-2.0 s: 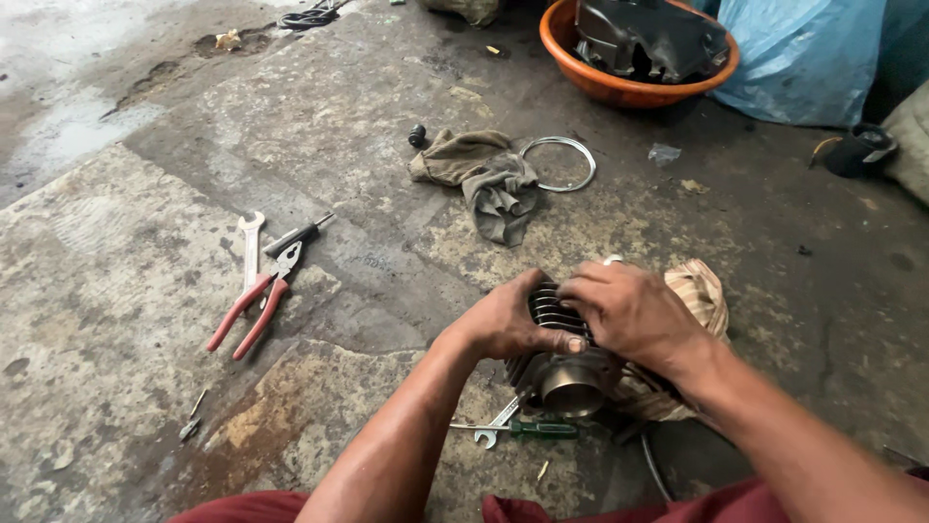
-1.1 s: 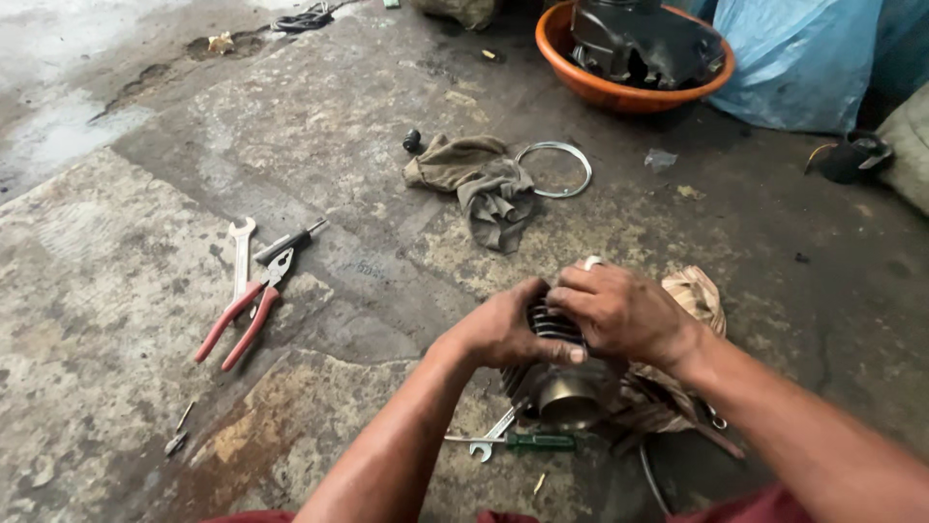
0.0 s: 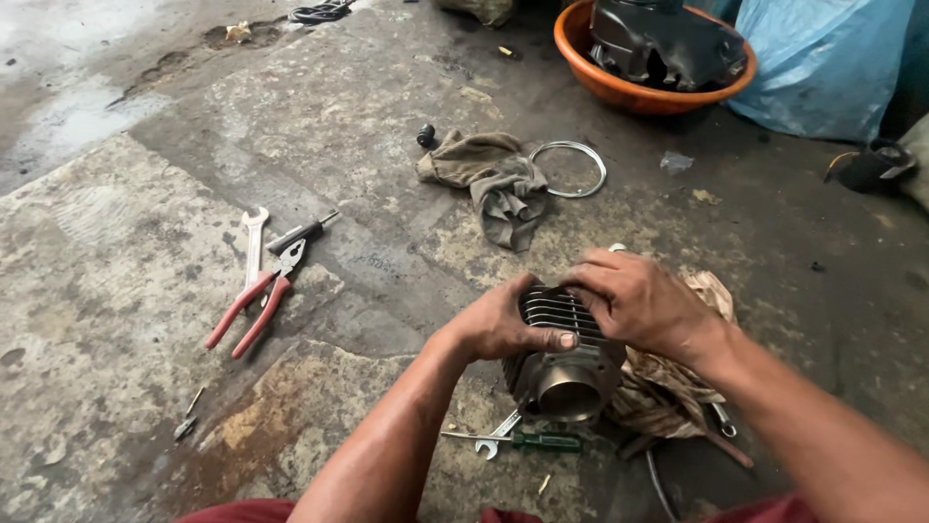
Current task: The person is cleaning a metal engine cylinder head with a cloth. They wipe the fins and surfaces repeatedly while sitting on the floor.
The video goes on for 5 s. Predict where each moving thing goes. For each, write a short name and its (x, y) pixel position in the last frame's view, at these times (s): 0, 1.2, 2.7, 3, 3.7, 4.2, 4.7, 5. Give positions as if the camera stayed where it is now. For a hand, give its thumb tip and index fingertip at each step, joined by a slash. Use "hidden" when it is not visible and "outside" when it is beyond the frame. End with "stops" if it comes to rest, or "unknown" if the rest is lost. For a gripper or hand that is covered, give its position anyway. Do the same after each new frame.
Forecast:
small flat grey scraper piece: hidden hidden hidden hidden (660, 352) (630, 331) (590, 302) (554, 277)
right hand: (581, 297)/(567, 280) (585, 320)/(557, 294) (578, 316)/(559, 293) (598, 321)/(582, 301) (646, 357)/(672, 352) (603, 302)/(590, 289) (552, 296)/(544, 292) (570, 281)/(568, 271)

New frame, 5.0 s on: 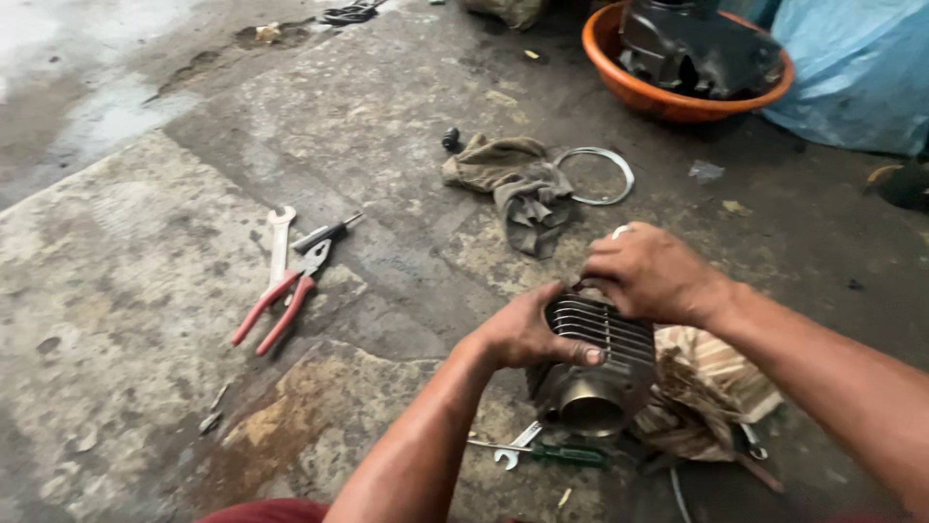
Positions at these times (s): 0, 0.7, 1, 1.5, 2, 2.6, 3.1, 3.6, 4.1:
right hand: (601, 289)/(599, 279) (595, 304)/(579, 294) (570, 295)/(570, 294) (585, 308)/(575, 300) (600, 308)/(589, 302) (605, 314)/(590, 303) (589, 306)/(574, 298) (582, 309)/(575, 302) (596, 318)/(588, 311)

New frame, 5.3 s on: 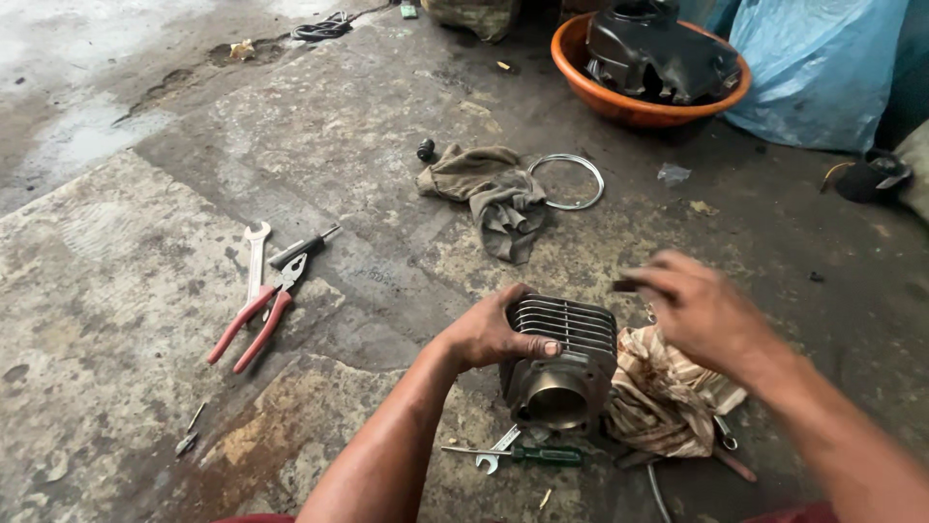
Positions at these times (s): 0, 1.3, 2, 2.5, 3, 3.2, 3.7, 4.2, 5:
small flat grey scraper piece: (629, 285) (570, 286) hidden hidden hidden hidden hidden hidden hidden
right hand: (646, 297)/(630, 284) (579, 288)/(570, 275) (578, 318)/(562, 304) (586, 313)/(560, 301) (552, 315)/(537, 306) (584, 323)/(567, 309) (587, 317)/(563, 304) (562, 318)/(545, 305) (571, 316)/(557, 308)

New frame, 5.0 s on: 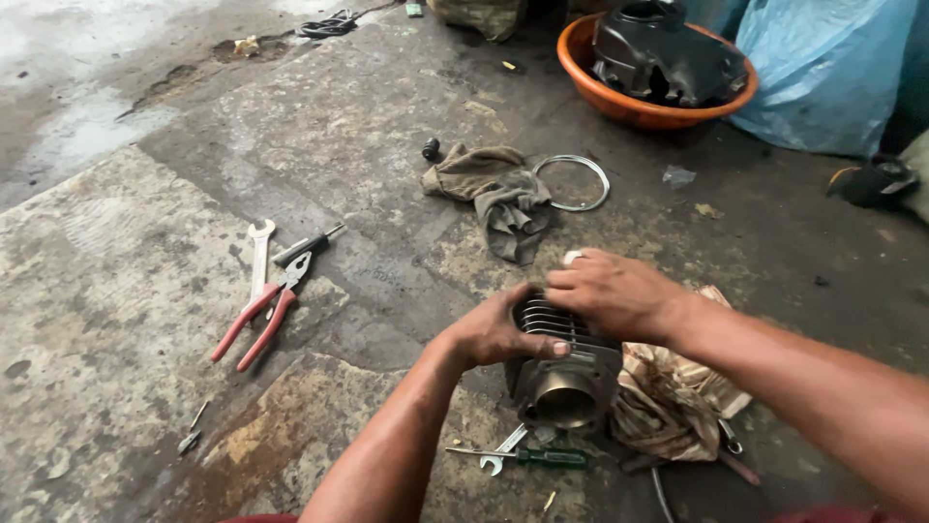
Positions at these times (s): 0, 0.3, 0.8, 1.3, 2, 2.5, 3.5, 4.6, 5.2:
beige striped cloth: (674, 389) (674, 389) (676, 363) (671, 325) (668, 330) (660, 353) (684, 332) (674, 345) (677, 332)
small flat grey scraper piece: hidden hidden (693, 384) (543, 291) (512, 283) (593, 290) (545, 320) (618, 316) (564, 300)
right hand: (577, 314)/(564, 306) (563, 325)/(558, 320) (685, 394)/(687, 350) (557, 300)/(541, 295) (527, 292)/(526, 288) (600, 303)/(599, 304) (569, 315)/(538, 304) (636, 325)/(612, 304) (591, 311)/(564, 297)

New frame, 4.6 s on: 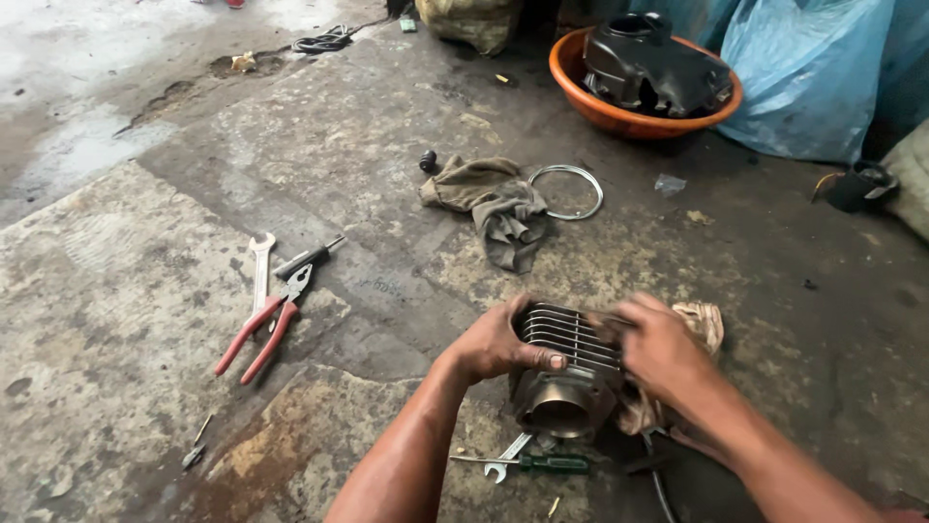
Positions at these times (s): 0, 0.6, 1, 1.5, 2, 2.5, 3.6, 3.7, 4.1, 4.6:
beige striped cloth: (668, 349) (670, 336) (666, 335) (672, 338) (673, 335) (657, 360) (675, 387) stops
small flat grey scraper piece: (613, 321) (560, 307) (552, 297) (547, 309) (546, 310) hidden (549, 299) (539, 297) (535, 298) (552, 306)
right hand: (630, 330)/(606, 309) (586, 317)/(559, 303) (568, 301)/(552, 287) (576, 310)/(549, 302) (571, 307)/(549, 301) (682, 348)/(660, 338) (566, 306)/(556, 297) (570, 308)/(555, 302) (568, 311)/(558, 304) (578, 317)/(568, 305)

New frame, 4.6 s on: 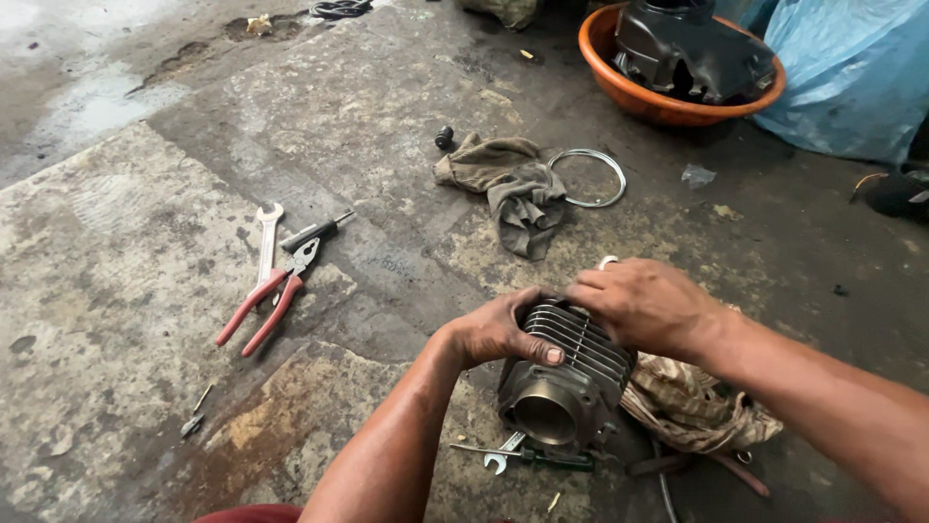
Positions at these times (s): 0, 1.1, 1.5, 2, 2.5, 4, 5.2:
small flat grey scraper piece: (566, 302) (578, 303) (589, 310) (571, 305) hidden hidden hidden

